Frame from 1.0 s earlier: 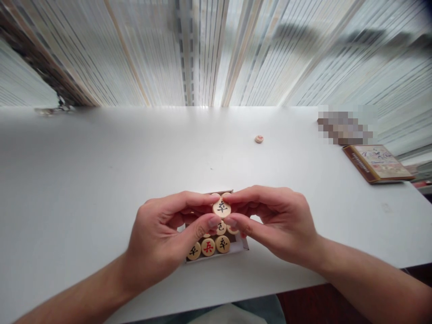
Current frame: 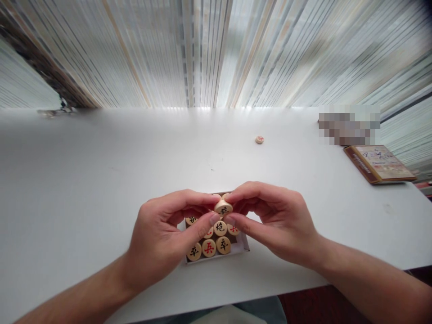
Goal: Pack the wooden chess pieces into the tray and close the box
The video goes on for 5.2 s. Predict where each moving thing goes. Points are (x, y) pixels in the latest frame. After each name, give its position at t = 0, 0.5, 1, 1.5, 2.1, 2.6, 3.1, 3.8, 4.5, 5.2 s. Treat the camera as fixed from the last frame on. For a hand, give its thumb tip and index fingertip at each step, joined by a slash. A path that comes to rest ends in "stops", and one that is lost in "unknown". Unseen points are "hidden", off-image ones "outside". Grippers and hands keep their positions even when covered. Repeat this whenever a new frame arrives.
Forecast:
wooden chess piece with black character: (223, 208) (224, 209) (223, 209) (222, 209) (228, 216) (226, 214) (223, 212) (224, 212) (228, 222) (229, 224)
left hand: (220, 216)/(224, 203) (220, 216)/(222, 203) (224, 213)/(230, 202) (224, 212)/(229, 199) (227, 217)/(244, 233) (223, 215)/(248, 218) (212, 214)/(229, 202) (222, 225)/(235, 200) (229, 235)/(239, 222) (224, 240)/(235, 218)
right hand: (223, 220)/(223, 207) (225, 219)/(222, 198) (225, 216)/(221, 202) (225, 221)/(213, 202) (224, 224)/(222, 215) (221, 225)/(222, 209) (225, 209)/(227, 218) (230, 234)/(223, 218) (218, 242)/(228, 234) (221, 247)/(227, 231)

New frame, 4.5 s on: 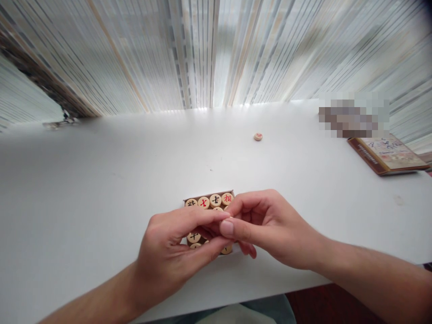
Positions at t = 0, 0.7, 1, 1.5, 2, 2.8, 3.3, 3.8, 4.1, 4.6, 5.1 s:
wooden chess piece with black character: (226, 223) (226, 226) (226, 228) (227, 226) (223, 213) (220, 215) (223, 219) (236, 230) (244, 245) (241, 245) (238, 244)
left hand: (228, 237)/(237, 223) (223, 241)/(232, 220) (225, 241)/(236, 224) (222, 238)/(232, 221) (219, 224)/(228, 204) (225, 213)/(241, 200) (222, 216)/(237, 200) (212, 206)/(217, 194) (207, 200)/(213, 194) (208, 202)/(214, 196) (210, 201)/(216, 196)
right hand: (215, 244)/(226, 235) (218, 250)/(226, 233) (217, 244)/(227, 234) (221, 263)/(226, 228) (223, 213)/(213, 211) (223, 222)/(212, 206) (221, 226)/(217, 217) (237, 238)/(229, 232) (248, 251)/(239, 245) (245, 249)/(234, 241) (250, 256)/(240, 250)

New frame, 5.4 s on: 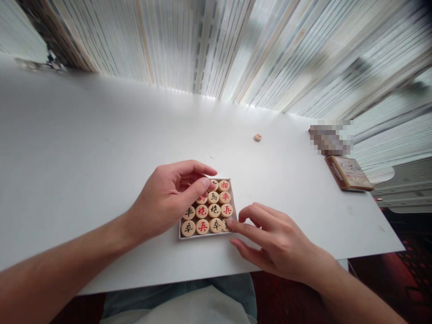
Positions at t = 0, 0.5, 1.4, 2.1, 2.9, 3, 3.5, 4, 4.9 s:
left hand: (215, 180)/(218, 178) (215, 182)/(220, 179) (216, 183)/(221, 181) (217, 186)/(224, 188) (218, 186)/(226, 192) (218, 185)/(225, 193) (218, 186)/(225, 192) (214, 183)/(224, 189) (213, 183)/(224, 189)
right hand: (236, 238)/(229, 228) (228, 243)/(225, 228) (241, 250)/(228, 240) (243, 247)/(230, 238) (233, 244)/(230, 241) (233, 243)/(230, 241) (229, 245)/(227, 243) (244, 241)/(234, 233) (241, 249)/(227, 235)

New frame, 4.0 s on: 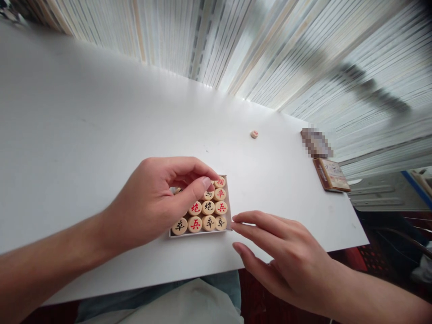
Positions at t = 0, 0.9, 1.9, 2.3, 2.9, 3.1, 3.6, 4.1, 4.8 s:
wooden chess piece with red character: (254, 134) (254, 134) (254, 134) (254, 134) (242, 138) (223, 146) (218, 179) (221, 172) (222, 170)
left hand: (210, 180)/(221, 187) (209, 180)/(221, 187) (208, 176)/(218, 183) (190, 159)/(192, 162) (192, 155)/(196, 160) (197, 157)/(200, 160) (216, 183)/(215, 175) (214, 182)/(219, 176) (216, 182)/(225, 169)
right hand: (239, 243)/(228, 234) (234, 250)/(219, 235) (251, 234)/(238, 228) (270, 134)/(268, 131) (236, 138)/(239, 142) (214, 154)/(213, 149) (208, 187)/(201, 167) (209, 189)/(213, 173) (218, 177)/(212, 168)

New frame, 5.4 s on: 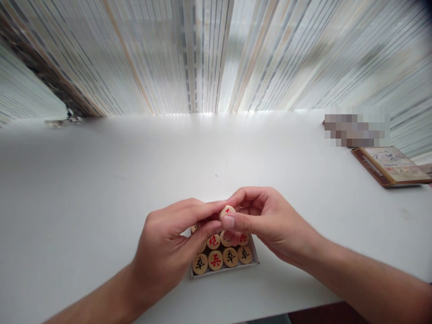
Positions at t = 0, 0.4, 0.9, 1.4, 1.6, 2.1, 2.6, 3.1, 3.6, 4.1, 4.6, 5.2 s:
wooden chess piece with red character: (227, 215) (227, 222) (229, 221) (229, 222) (229, 222) (225, 220) (229, 225) (226, 221) (224, 206) (222, 208) stops
left hand: (222, 223)/(240, 209) (229, 231)/(245, 212) (228, 228)/(246, 213) (226, 228)/(243, 213) (228, 230)/(244, 213) (225, 230)/(239, 210) (224, 232)/(243, 214) (223, 228)/(240, 208) (219, 214)/(222, 206) (217, 212)/(222, 203) (217, 214)/(223, 206) (217, 212)/(218, 206)
right hand: (220, 234)/(224, 218) (220, 234)/(228, 226) (218, 237)/(225, 225) (219, 239)/(226, 223) (218, 239)/(226, 224) (220, 226)/(223, 224) (221, 250)/(226, 226) (222, 243)/(223, 222) (218, 236)/(225, 208) (220, 229)/(218, 203) (218, 227)/(222, 206) (219, 233)/(221, 204)

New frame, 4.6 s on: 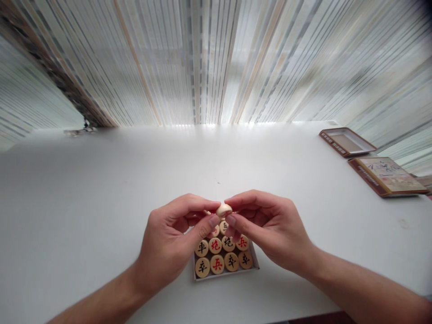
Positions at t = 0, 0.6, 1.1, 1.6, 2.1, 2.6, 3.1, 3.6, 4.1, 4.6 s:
wooden chess piece with red character: (224, 210) (224, 213) (223, 212) (222, 210) (226, 217) (224, 215) (226, 215) (231, 220) stops
left hand: (220, 217)/(225, 209) (220, 215)/(221, 209) (227, 225)/(226, 207) (221, 212)/(231, 205) (223, 220)/(232, 213) (224, 215)/(229, 209) (226, 226)/(229, 206) (227, 228)/(236, 212) stops
right hand: (221, 229)/(224, 209) (221, 234)/(223, 208) (225, 232)/(222, 212) (225, 226)/(226, 208) (222, 232)/(228, 219) (221, 224)/(226, 220) (224, 220)/(231, 221) (220, 237)/(232, 224) (222, 235)/(231, 224) (226, 221)/(232, 226)

